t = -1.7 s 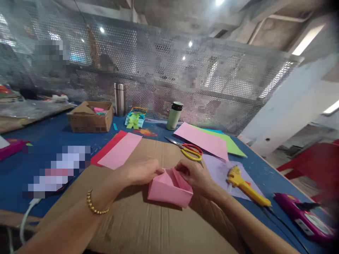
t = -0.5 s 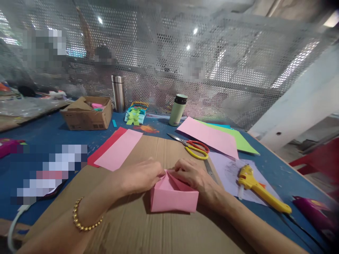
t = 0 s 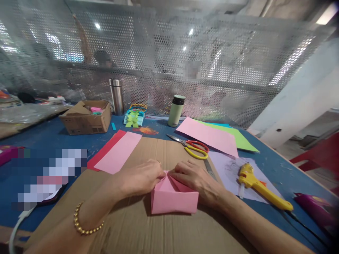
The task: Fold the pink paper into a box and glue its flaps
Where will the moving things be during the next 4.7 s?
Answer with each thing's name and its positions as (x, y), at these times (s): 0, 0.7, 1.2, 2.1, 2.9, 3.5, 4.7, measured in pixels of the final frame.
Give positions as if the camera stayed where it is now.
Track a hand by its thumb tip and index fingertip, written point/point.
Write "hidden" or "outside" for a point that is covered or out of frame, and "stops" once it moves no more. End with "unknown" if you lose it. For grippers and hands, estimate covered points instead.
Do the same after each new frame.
pink folded paper box: (174, 194) (174, 193) (173, 193) (175, 194) (175, 195) (174, 192) (181, 191)
right hand: (174, 184)/(170, 180) (177, 187)/(172, 185) (179, 184)/(174, 186) (180, 185)/(186, 190) (178, 179)/(178, 182) (183, 177)/(181, 176) (190, 167)/(192, 170)

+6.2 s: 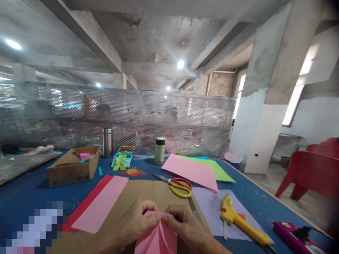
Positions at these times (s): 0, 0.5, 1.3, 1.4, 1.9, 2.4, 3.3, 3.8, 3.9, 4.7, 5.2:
pink folded paper box: (156, 236) (156, 240) (157, 244) (156, 244) (157, 246) (156, 248) outside (158, 235) (158, 237) (156, 238) (151, 230)
left hand: (162, 214)/(156, 223) (158, 221)/(154, 226) (158, 225)/(153, 229) (157, 225)/(154, 230) (158, 225)/(155, 229) (158, 224)/(154, 230) (156, 222)/(150, 228) (156, 221)/(153, 219) (157, 220)/(152, 220) (153, 213)/(152, 216) (149, 206)/(150, 210)
right hand: (161, 216)/(170, 228) (162, 218)/(168, 228) (162, 220)/(168, 231) (161, 220)/(167, 230) (160, 220)/(168, 231) (161, 221)/(168, 232) (155, 218)/(163, 230) (158, 215)/(162, 225) (158, 214)/(163, 225) (163, 207)/(171, 221) (168, 211)/(174, 220)

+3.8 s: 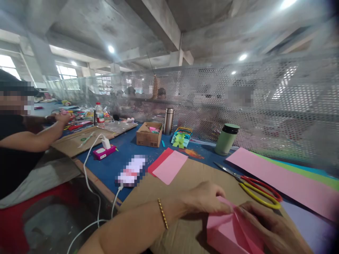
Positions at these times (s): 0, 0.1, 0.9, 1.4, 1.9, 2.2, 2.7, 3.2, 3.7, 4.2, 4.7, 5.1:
pink folded paper box: (233, 229) (234, 232) (234, 231) (226, 219) (224, 225) (233, 232) (235, 230) (235, 225) (239, 233) (240, 227) (243, 225) (238, 222)
left hand: (232, 215)/(225, 210) (233, 215)/(224, 210) (231, 206)/(228, 208) (223, 196)/(223, 200) (226, 203)/(225, 207) (234, 206)/(230, 211) (239, 205)/(226, 203) (237, 202)/(228, 201) (235, 203)/(230, 207) (230, 198)/(226, 204) (233, 196)/(227, 206) (232, 196)/(233, 201)
right hand: (235, 211)/(237, 223) (236, 210)/(238, 223) (248, 208)/(255, 228) (257, 217)/(260, 229) (322, 188)/(324, 190) (241, 208)/(241, 214) (249, 207)/(249, 216) (250, 205)/(253, 223) (246, 205)/(249, 221) (250, 205)/(261, 226) (252, 203)/(265, 225) (249, 206)/(242, 212)

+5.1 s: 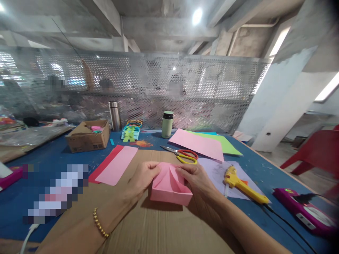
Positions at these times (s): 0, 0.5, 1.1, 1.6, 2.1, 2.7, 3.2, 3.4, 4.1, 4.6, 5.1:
pink folded paper box: (171, 185) (170, 185) (171, 184) (170, 182) (173, 180) (170, 179) (171, 182) (172, 182) (170, 195) (168, 196) (170, 201)
left hand: (165, 168)/(168, 170) (165, 172)/(170, 169) (162, 170)/(168, 168) (163, 169)/(164, 166) (162, 161)/(160, 172) (167, 162)/(165, 159) (168, 164)/(168, 162) (168, 164)/(168, 163) (171, 173)/(171, 176) (168, 174)/(167, 181) (170, 177)/(168, 184)
right hand: (177, 169)/(174, 176) (175, 169)/(169, 166) (174, 171)/(170, 167) (175, 171)/(171, 167) (174, 172)/(170, 168) (185, 167)/(177, 157) (178, 166)/(180, 174) (179, 166)/(181, 173) (176, 174)/(177, 180) (178, 167)/(177, 181) (170, 177)/(178, 188)

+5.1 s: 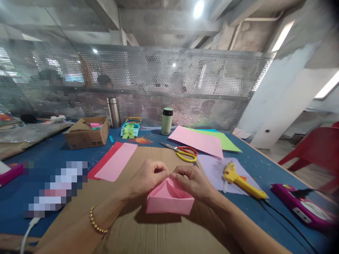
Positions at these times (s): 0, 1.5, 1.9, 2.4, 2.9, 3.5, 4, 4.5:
pink folded paper box: (170, 197) (178, 180) (178, 181) (177, 184) (179, 186) (173, 187) (173, 190) (172, 190)
left hand: (170, 173)/(168, 180) (169, 162)/(164, 168) (168, 162)/(167, 169) (168, 164)/(166, 171) (170, 168)/(167, 175) (169, 170)/(165, 178) stops
right hand: (170, 173)/(177, 184) (179, 163)/(183, 170) (179, 164)/(183, 172) (177, 166)/(182, 173) (177, 166)/(183, 174) (181, 158)/(185, 173) (177, 165)/(186, 179) (179, 162)/(188, 179)

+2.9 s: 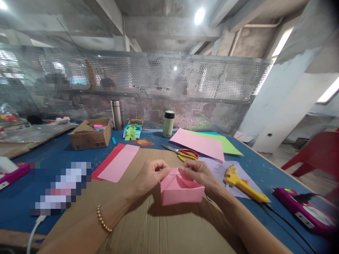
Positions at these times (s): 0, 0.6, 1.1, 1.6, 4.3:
pink folded paper box: (181, 188) (175, 189) (175, 192) (174, 192) (184, 185)
right hand: (179, 168)/(185, 176) (183, 160)/(186, 175) (179, 167)/(188, 181) (181, 164)/(189, 181) (176, 167)/(182, 177)

